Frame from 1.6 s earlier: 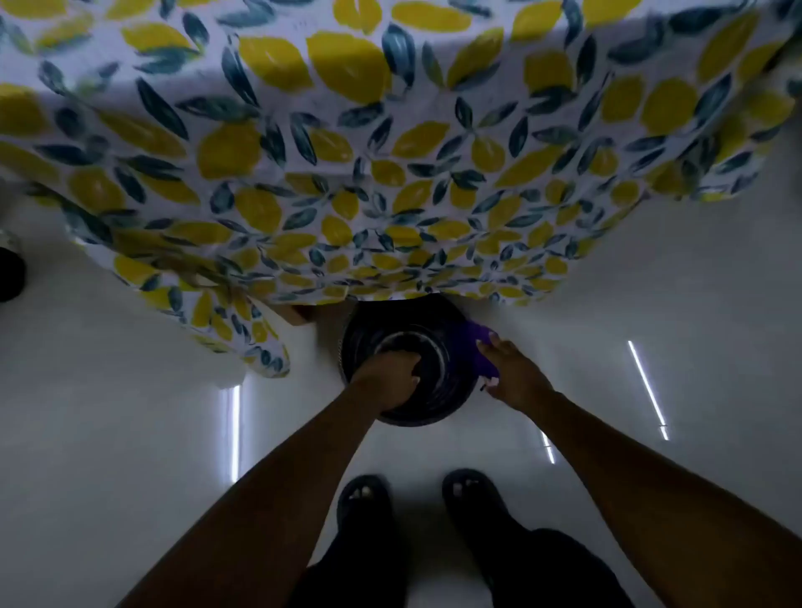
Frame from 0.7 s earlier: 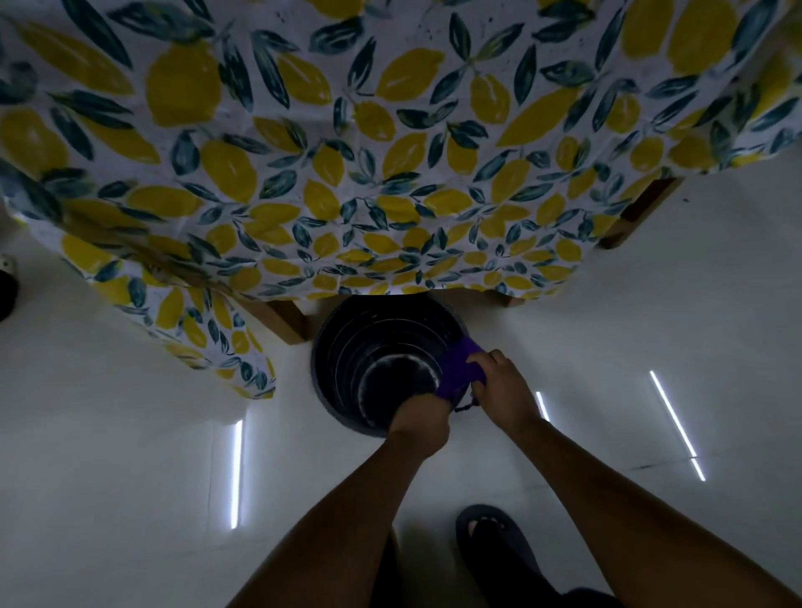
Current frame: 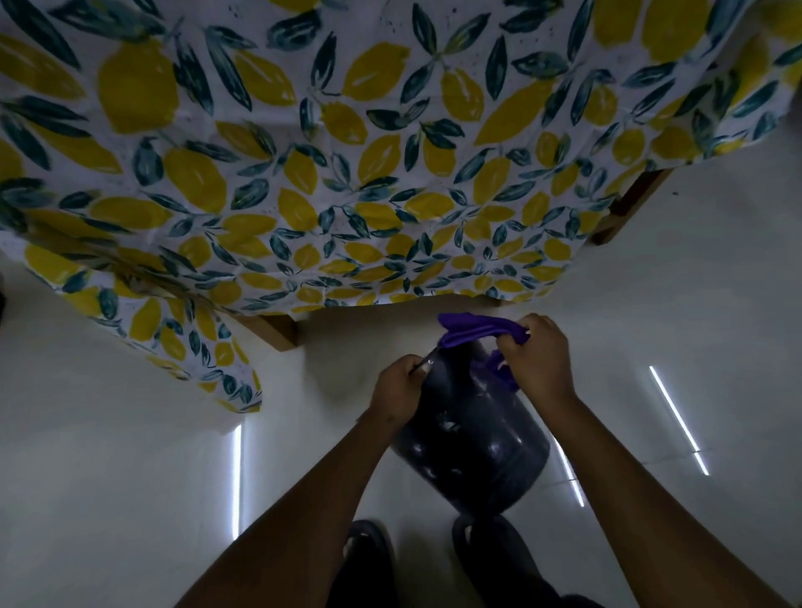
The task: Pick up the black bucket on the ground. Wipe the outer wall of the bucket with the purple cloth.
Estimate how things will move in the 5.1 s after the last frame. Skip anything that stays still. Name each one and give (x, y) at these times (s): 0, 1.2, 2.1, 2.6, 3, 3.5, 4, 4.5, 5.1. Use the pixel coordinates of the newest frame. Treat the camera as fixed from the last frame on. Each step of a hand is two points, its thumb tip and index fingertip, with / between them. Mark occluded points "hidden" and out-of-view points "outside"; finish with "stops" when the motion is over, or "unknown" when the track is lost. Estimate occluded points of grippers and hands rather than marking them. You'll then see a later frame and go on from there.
black plastic bucket: (471, 429) (436, 421) (436, 420) (433, 420) (435, 420) (432, 419) (430, 428) (429, 411) (421, 419)
purple cloth: (482, 336) (463, 382) (447, 369) (463, 390) (477, 391) (455, 388) (453, 387) (445, 376) (445, 385)
left hand: (424, 363)/(426, 377) (404, 393)/(393, 383) (403, 391)/(392, 375) (402, 392)/(390, 378) (398, 393)/(388, 383) (397, 397)/(388, 382) (415, 386)/(404, 369) (399, 373)/(397, 374) (386, 392)/(381, 376)
right hand: (504, 338)/(512, 339) (461, 408)/(466, 377) (435, 383)/(441, 351) (438, 410)/(437, 375) (466, 410)/(477, 380) (446, 390)/(462, 364) (453, 423)/(451, 386) (445, 386)/(450, 354) (445, 380)/(452, 360)

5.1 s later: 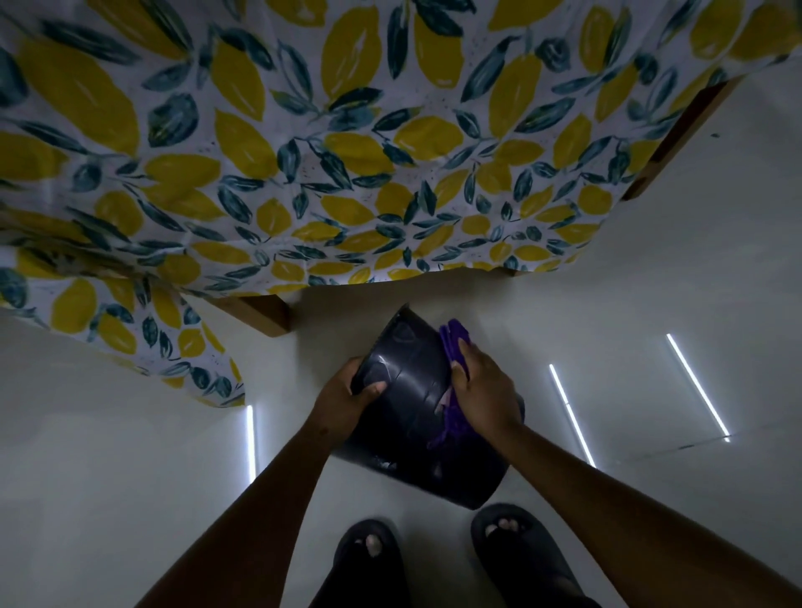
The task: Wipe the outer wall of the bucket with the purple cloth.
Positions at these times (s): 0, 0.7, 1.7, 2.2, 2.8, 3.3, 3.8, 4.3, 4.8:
black plastic bucket: (429, 411) (423, 415) (432, 392) (434, 381) (438, 368) (443, 384) (438, 395) (442, 383) (447, 388)
purple cloth: (456, 370) (463, 385) (459, 359) (447, 348) (449, 339) (454, 363) (454, 374) (468, 364) (465, 376)
left hand: (386, 381)/(379, 362) (381, 382)/(376, 368) (379, 366)/(375, 365) (378, 369)/(373, 361) (381, 364)/(374, 353) (392, 347)/(386, 349) (405, 327)/(393, 345) (393, 340)/(392, 352) (414, 316)/(404, 338)
right hand: (455, 364)/(464, 339) (453, 396)/(466, 359) (456, 365)/(461, 330) (439, 351)/(438, 317) (440, 359)/(434, 322) (436, 411)/(435, 358) (451, 418)/(445, 369) (462, 383)/(463, 341) (457, 419)/(448, 374)

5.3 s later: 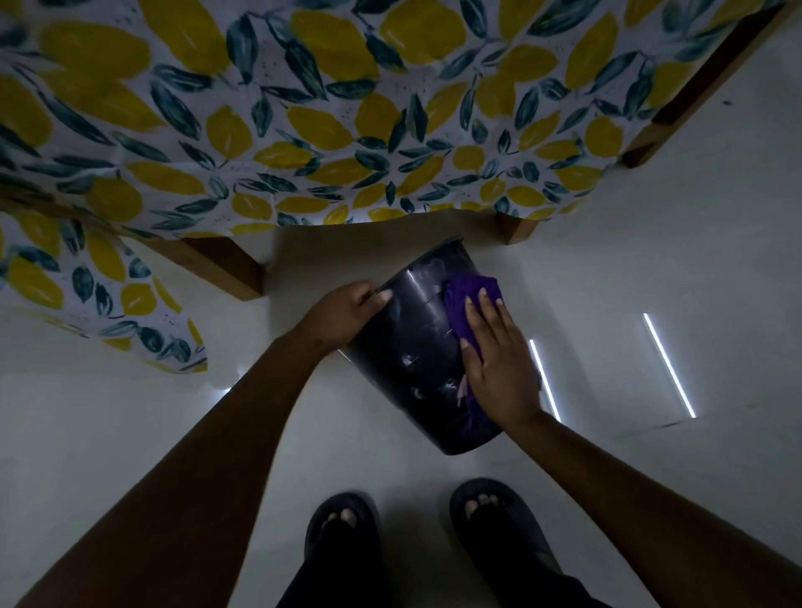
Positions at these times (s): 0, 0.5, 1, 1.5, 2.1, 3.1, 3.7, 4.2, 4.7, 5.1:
black plastic bucket: (441, 349) (458, 325) (437, 334) (436, 339) (441, 329) (437, 340) (414, 345) (423, 341) (429, 351) (431, 350)
purple cloth: (474, 331) (460, 307) (452, 312) (449, 319) (448, 311) (451, 311) (480, 349) (467, 317) (448, 330) (426, 352)
left hand: (389, 293)/(379, 312) (391, 286)/(393, 300) (386, 271)/(384, 290) (382, 277)/(378, 302) (375, 297)/(371, 316) (392, 272)/(387, 298) (381, 266)/(375, 292) (389, 290)/(377, 298) (391, 277)/(380, 296) (396, 278)/(389, 293)
right hand: (464, 343)/(469, 302) (441, 348)/(440, 295) (445, 336)/(442, 293) (443, 349)/(443, 305) (441, 343)/(431, 299) (450, 343)/(443, 300) (485, 337)/(489, 308) (455, 328)/(455, 291) (439, 360)/(430, 320) (421, 402)/(389, 372)

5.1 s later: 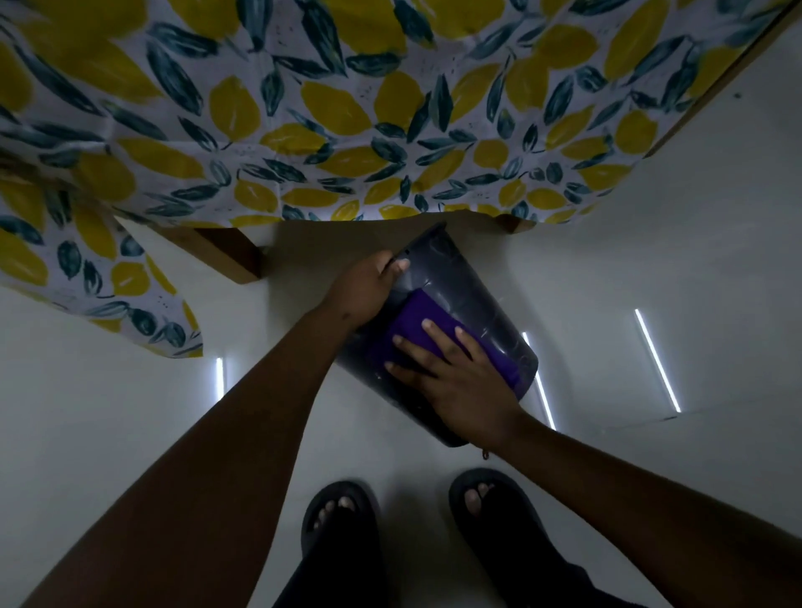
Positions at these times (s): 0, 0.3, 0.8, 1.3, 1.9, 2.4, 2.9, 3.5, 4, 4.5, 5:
black plastic bucket: (439, 336) (442, 328) (451, 340) (454, 339) (456, 337) (467, 334) (465, 333) (467, 329) (456, 346) (447, 349) (449, 346)
purple cloth: (432, 338) (466, 328) (459, 315) (459, 322) (496, 328) (459, 340) (483, 335) (494, 321) (461, 323) (443, 332) (435, 354)
left hand: (404, 260)/(395, 276) (392, 280)/(378, 296) (406, 270)/(392, 297) (423, 258)/(412, 278) (422, 267)/(403, 284) (437, 268)/(424, 288) (436, 264)/(424, 280) (439, 259)/(420, 280) (416, 271)/(401, 295) (430, 263)/(413, 283) (429, 263)/(413, 283)
right hand: (426, 390)/(394, 358) (455, 375)/(435, 331) (445, 356)/(429, 313) (447, 360)/(428, 319) (484, 337)/(481, 296) (455, 388)/(429, 341) (479, 381)/(457, 334) (482, 360)/(472, 306) (446, 373)/(419, 321) (445, 377)/(408, 337) (440, 398)/(404, 359)

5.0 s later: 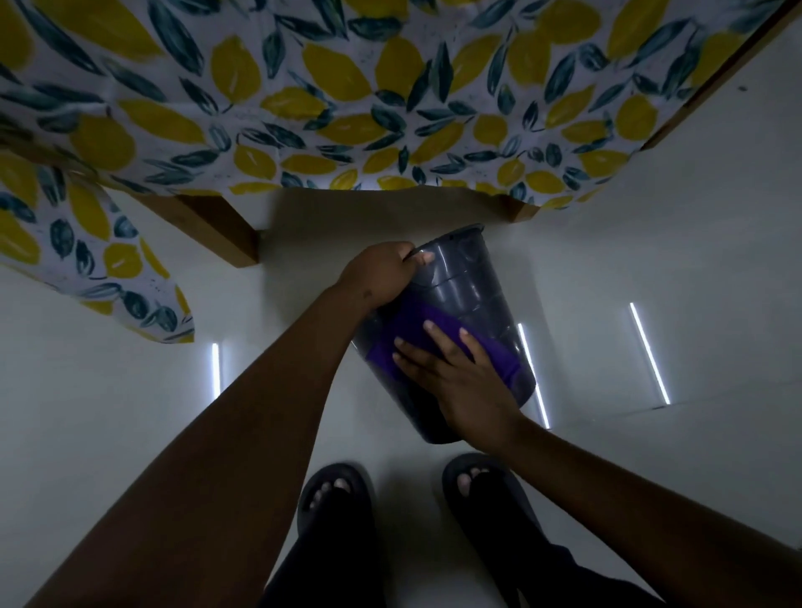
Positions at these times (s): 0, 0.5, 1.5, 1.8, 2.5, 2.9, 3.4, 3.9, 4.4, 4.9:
black plastic bucket: (446, 333) (441, 333) (442, 338) (436, 339) (472, 300) (457, 326) (454, 312) (442, 333) (439, 335) (448, 323)
purple cloth: (432, 341) (477, 304) (422, 331) (472, 306) (488, 278) (462, 357) (471, 281) (436, 362) (412, 330) (453, 384)
left hand: (429, 251)/(413, 271) (421, 253)/(408, 270) (430, 253)/(414, 270) (422, 255)/(404, 275) (413, 276)/(409, 277) (423, 258)/(404, 274) (419, 252)/(408, 264) (431, 245)/(411, 268) (433, 252)/(412, 270) (411, 265)/(402, 283)
right hand: (436, 384)/(402, 345) (483, 342)/(476, 291) (434, 374)/(395, 340) (477, 345)/(460, 300) (488, 308)/(478, 263) (459, 403)/(421, 368) (476, 306)/(467, 263) (446, 415)/(396, 386) (429, 361)/(391, 330) (470, 416)/(419, 401)

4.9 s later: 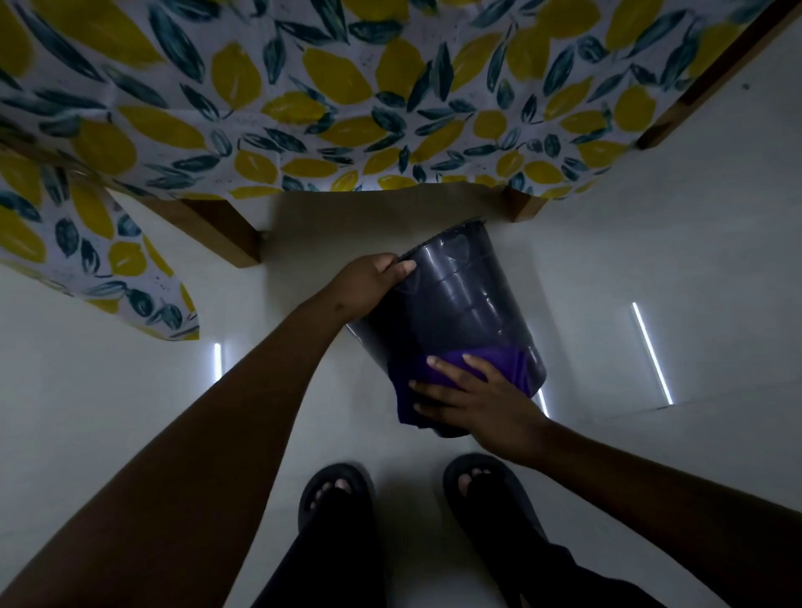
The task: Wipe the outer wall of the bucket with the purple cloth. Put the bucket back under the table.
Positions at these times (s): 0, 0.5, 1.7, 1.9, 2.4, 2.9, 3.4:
black plastic bucket: (449, 323) (458, 316) (398, 320) (400, 328) stops
purple cloth: (454, 385) (494, 277) (482, 247) (526, 241) (472, 274) (479, 295) (483, 305)
left hand: (412, 265)/(403, 283) (429, 248)/(425, 269) (385, 423)/(386, 417) (379, 437)/(383, 429) (393, 424)/(374, 413) (312, 342)/(281, 294) (313, 322)/(291, 288)
right hand: (471, 417)/(420, 402) (505, 282)/(513, 249) (478, 263)/(488, 253) (539, 228)/(544, 217) (489, 294)/(476, 261) (480, 307)/(501, 289) (475, 301)/(507, 298)

